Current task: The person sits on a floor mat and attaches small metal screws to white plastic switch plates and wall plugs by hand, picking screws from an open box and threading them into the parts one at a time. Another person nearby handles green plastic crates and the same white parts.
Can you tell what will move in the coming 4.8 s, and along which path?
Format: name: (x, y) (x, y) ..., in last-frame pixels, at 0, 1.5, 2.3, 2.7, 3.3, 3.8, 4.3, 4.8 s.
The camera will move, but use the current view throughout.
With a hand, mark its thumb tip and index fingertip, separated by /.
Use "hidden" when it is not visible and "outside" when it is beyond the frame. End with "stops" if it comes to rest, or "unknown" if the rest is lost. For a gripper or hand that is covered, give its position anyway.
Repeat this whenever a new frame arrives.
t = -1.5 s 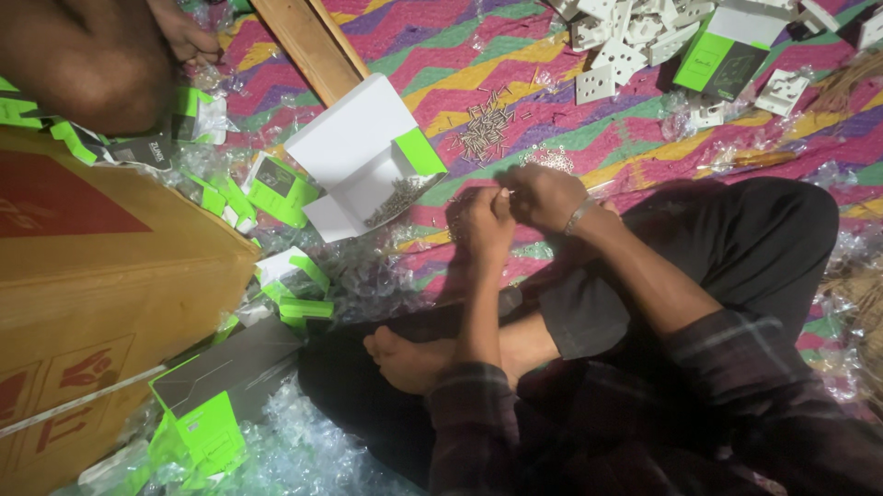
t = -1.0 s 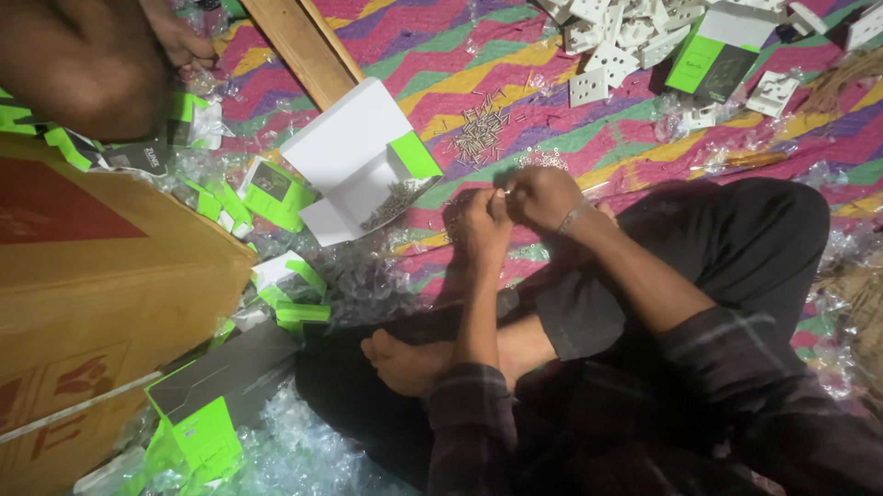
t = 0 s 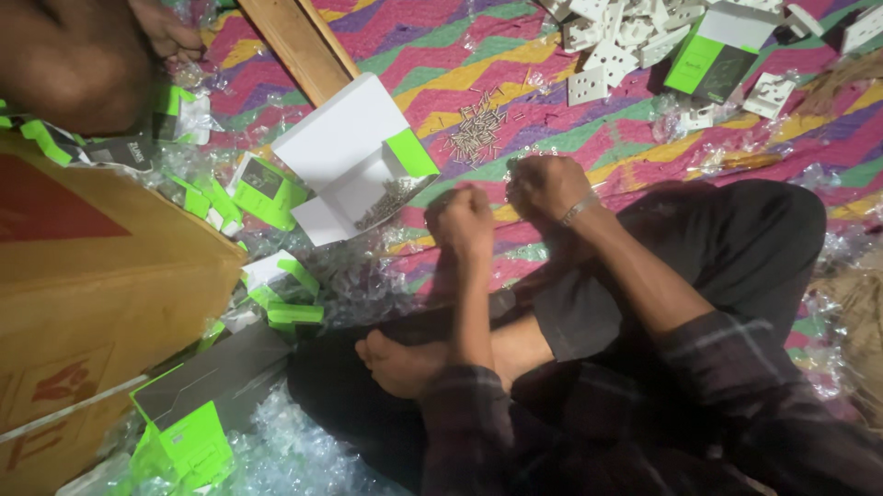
left hand: (478, 190)/(478, 198) (502, 187)/(499, 173) (501, 186)/(498, 179) (497, 184)/(495, 178) (490, 181)/(503, 195) (494, 176)/(500, 187) (455, 164)/(474, 162) (480, 201)/(477, 195)
right hand: (522, 180)/(519, 168) (506, 177)/(509, 170) (506, 167)/(508, 167) (503, 170)/(503, 174) (500, 184)/(497, 186) (507, 185)/(508, 185) (519, 169)/(521, 163) (505, 182)/(508, 176)

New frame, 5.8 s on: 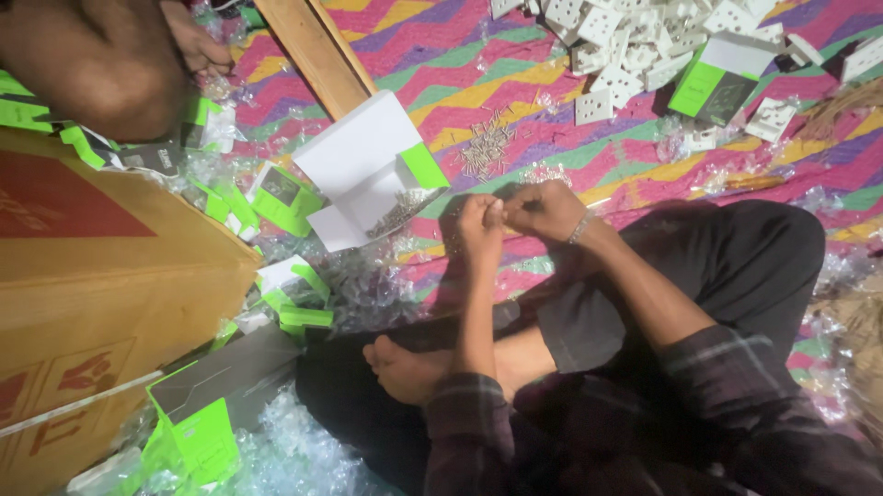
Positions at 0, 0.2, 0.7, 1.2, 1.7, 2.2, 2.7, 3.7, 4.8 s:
small metal terminal with screw: (501, 205) (505, 200) (509, 199) (512, 196) (513, 190) (511, 187) (510, 183) (518, 185) hidden
left hand: (499, 203)/(498, 202) (506, 202)/(508, 202) (507, 201)/(508, 202) (509, 199)/(509, 196) (514, 194)/(516, 193) (510, 191)/(518, 193) (509, 184)/(513, 188) (513, 186)/(522, 194) (498, 183)/(504, 191)
right hand: (509, 216)/(510, 211) (510, 203)/(512, 198) (516, 204)/(505, 192) (524, 185)/(516, 181) (527, 175)/(516, 173) (515, 186)/(513, 189) (515, 187)/(514, 185) (522, 195)/(524, 191) (519, 191)/(519, 185)

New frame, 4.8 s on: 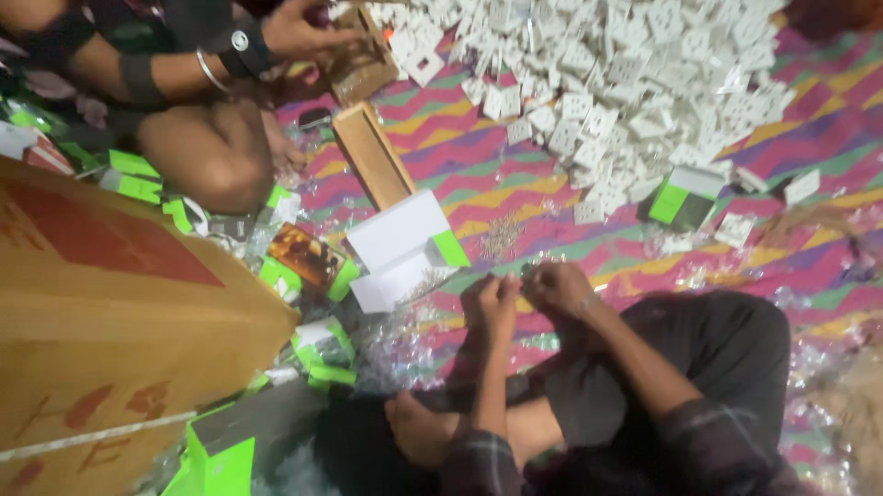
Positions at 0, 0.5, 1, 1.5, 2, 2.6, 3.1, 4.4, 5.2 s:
small metal terminal with screw: hidden hidden hidden (512, 294) (518, 291) (516, 289) (509, 279) (521, 287) (531, 305)
left hand: (511, 276)/(516, 285) (501, 284)/(494, 282) (491, 309)/(491, 302) (515, 291)/(517, 291) (514, 292)/(516, 291) (514, 290)/(513, 292) (507, 281)/(504, 285) (520, 284)/(509, 291) (533, 302)/(521, 321)
right hand: (530, 285)/(530, 280) (526, 284)/(529, 277) (518, 294)/(522, 288) (515, 303)/(509, 286) (525, 295)/(520, 285) (522, 296)/(514, 281) (516, 288)/(518, 288) (525, 292)/(524, 283) (532, 318)/(526, 308)

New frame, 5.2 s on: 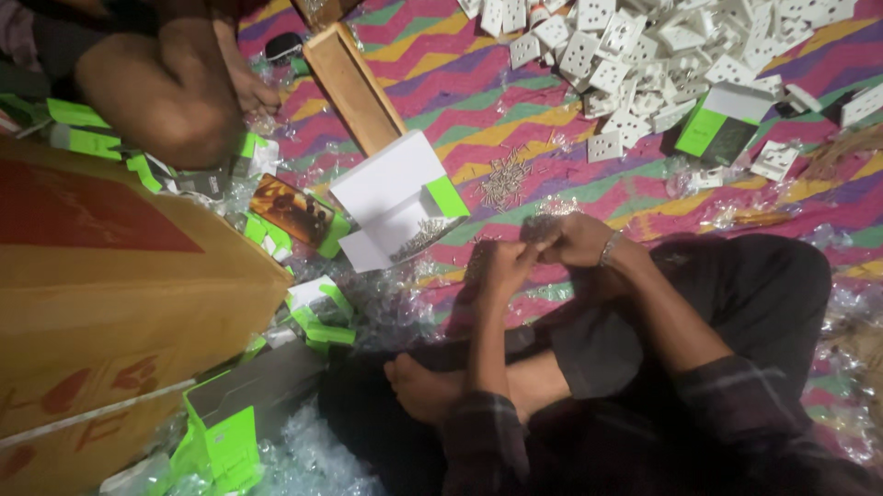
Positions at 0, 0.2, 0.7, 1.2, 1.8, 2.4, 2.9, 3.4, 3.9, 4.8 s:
small metal terminal with screw: (538, 245) (508, 230) (514, 233) (519, 236) (523, 230) hidden hidden hidden hidden hidden
left hand: (541, 242)/(528, 262) (506, 234)/(500, 231) (488, 242)/(486, 234) (514, 234)/(514, 232) (521, 232)/(521, 232) (492, 210)/(516, 219) (504, 249)/(499, 234) (522, 238)/(521, 231) (530, 237)/(528, 232) (529, 233)/(529, 225)
right hand: (539, 259)/(533, 248) (531, 229)/(534, 210) (521, 243)/(523, 228) (525, 242)/(527, 238) (536, 231)/(534, 231) (542, 221)/(543, 211) (535, 229)/(536, 221) (524, 228)/(528, 239) (531, 221)/(538, 237) (537, 231)/(538, 236)

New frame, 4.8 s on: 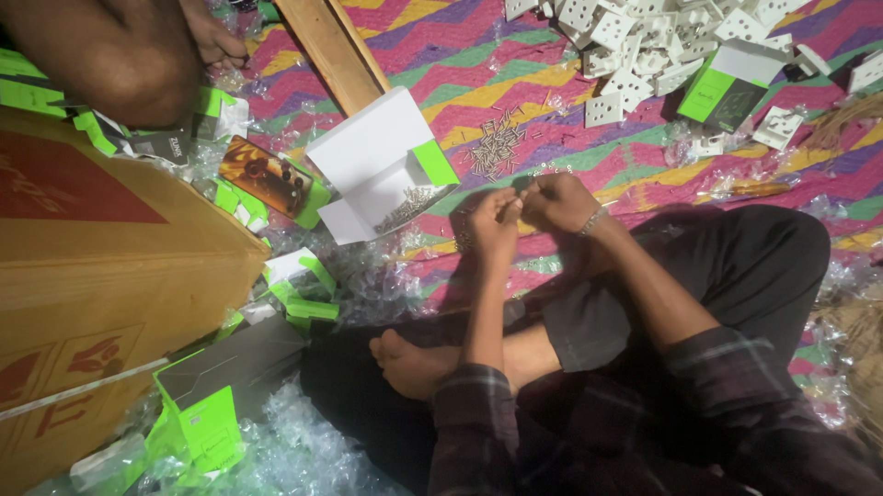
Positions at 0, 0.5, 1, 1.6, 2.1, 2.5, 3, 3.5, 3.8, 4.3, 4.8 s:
left hand: (518, 201)/(518, 193) (513, 200)/(512, 198) (514, 203)/(514, 199) (514, 203)/(513, 200) (514, 203)/(513, 200) (509, 199)/(509, 200) (480, 213)/(469, 201) (462, 212)/(452, 209) (451, 213)/(453, 209) (453, 209)/(453, 204) (461, 211)/(456, 205)
right hand: (526, 199)/(527, 205) (527, 205)/(524, 202) (539, 192)/(531, 188) (536, 203)/(525, 190) (533, 202)/(525, 189) (539, 197)/(530, 190) (530, 204)/(521, 197) (524, 205)/(513, 198) (519, 205)/(509, 196) (515, 206)/(507, 196) (514, 206)/(503, 191)

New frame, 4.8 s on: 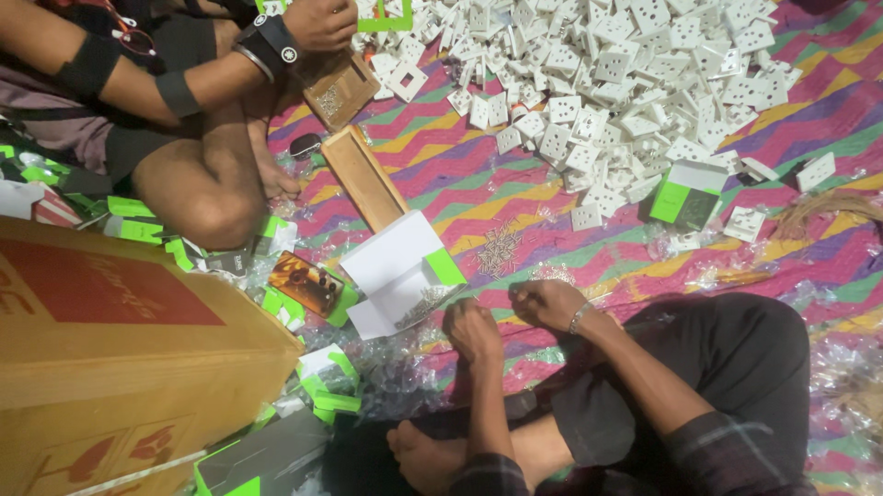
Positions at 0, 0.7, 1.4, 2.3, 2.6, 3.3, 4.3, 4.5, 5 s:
left hand: (479, 309)/(474, 304) (488, 306)/(486, 302) (521, 296)/(518, 283) (520, 297)/(518, 291) (524, 297)/(521, 292) (525, 298)/(525, 292) (498, 312)/(481, 296) (486, 310)/(477, 298) (516, 302)/(515, 296)
right hand: (527, 304)/(516, 290) (529, 305)/(517, 291) (525, 291)/(530, 288) (531, 300)/(525, 288) (535, 295)/(524, 281) (541, 294)/(534, 284) (545, 295)/(535, 286) (545, 298)/(534, 288) (524, 308)/(516, 294)

